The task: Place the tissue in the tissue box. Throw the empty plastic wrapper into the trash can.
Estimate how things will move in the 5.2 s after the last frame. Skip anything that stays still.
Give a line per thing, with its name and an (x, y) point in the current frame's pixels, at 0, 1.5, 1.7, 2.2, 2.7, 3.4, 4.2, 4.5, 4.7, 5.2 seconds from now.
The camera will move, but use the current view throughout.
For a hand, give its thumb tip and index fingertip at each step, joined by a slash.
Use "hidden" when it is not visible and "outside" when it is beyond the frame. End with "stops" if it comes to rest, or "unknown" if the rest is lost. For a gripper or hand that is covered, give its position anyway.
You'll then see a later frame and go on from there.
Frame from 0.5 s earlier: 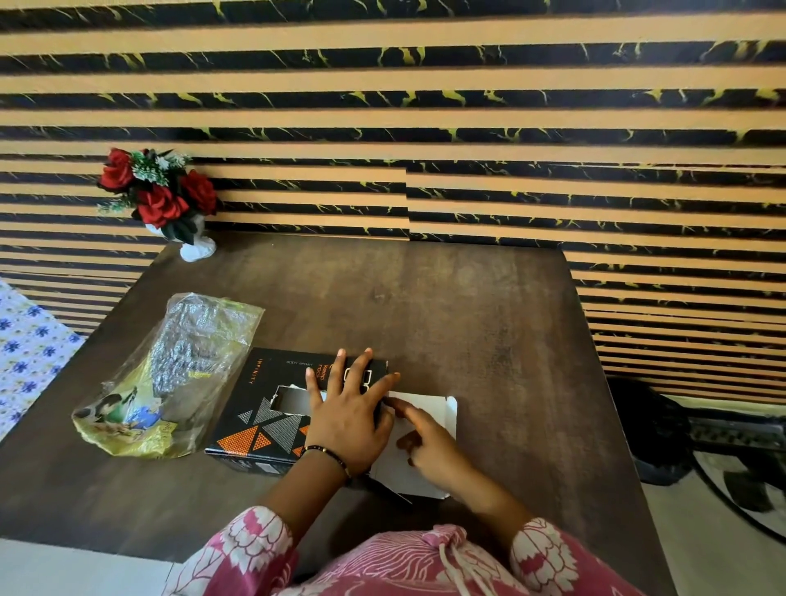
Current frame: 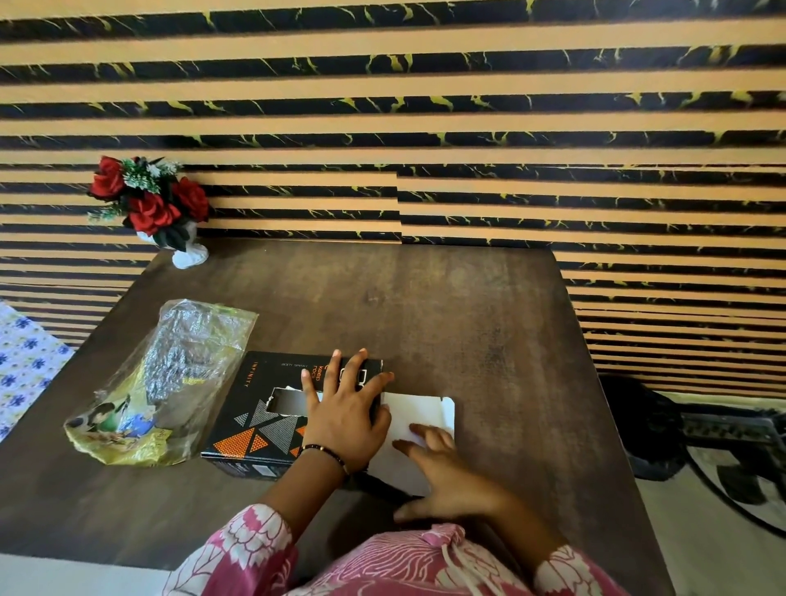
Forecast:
black tissue box with orange triangles: (295, 417) (306, 417) (313, 419) (312, 420) (321, 421) (347, 279) (357, 248) stops
clear and yellow plastic wrapper: (166, 385) (166, 385) (166, 385) (166, 385) (166, 385) (166, 385) (166, 385) (194, 383) (227, 392) (324, 388)
left hand: (385, 402)/(391, 372) (364, 393)/(377, 363) (349, 386)/(371, 362) (331, 381)/(348, 356) (266, 422)/(271, 380) (311, 258)/(313, 239) (245, 299)/(237, 275) (160, 390)/(127, 370) (196, 410)/(170, 383) (286, 461)/(293, 408)
right hand: (396, 509)/(391, 434) (385, 427)/(406, 376) (377, 419)/(381, 385) (362, 423)/(382, 388) (315, 416)/(345, 392) (350, 264)/(363, 244) (299, 358)/(319, 330) (266, 427)/(281, 381) (259, 435)/(280, 395) (270, 467)/(317, 386)

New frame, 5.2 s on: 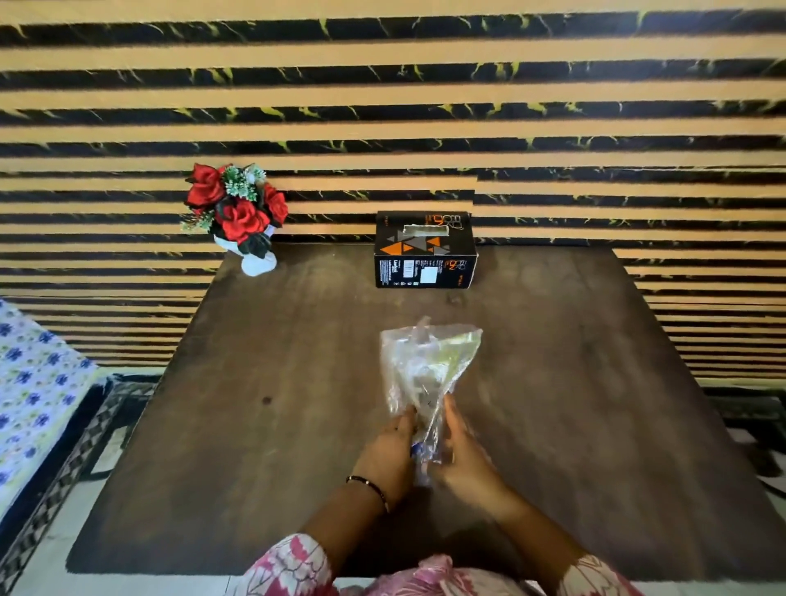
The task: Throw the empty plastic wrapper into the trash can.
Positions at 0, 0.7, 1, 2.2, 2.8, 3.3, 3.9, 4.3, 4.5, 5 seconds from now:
clear and yellow plastic wrapper: (426, 391) (489, 441) (569, 453) outside outside outside outside (728, 401) (669, 409) (635, 413)
left hand: (426, 464)/(415, 411) (488, 460)/(495, 449) (596, 499)/(587, 475) outside outside outside outside (752, 408)/(725, 404) (707, 416)/(683, 412) (678, 424)/(654, 411)
right hand: (414, 470)/(442, 388) (496, 472)/(501, 413) (605, 489)/(582, 459) outside outside outside outside (776, 392)/(753, 382) (705, 402)/(687, 392) (664, 408)/(652, 397)

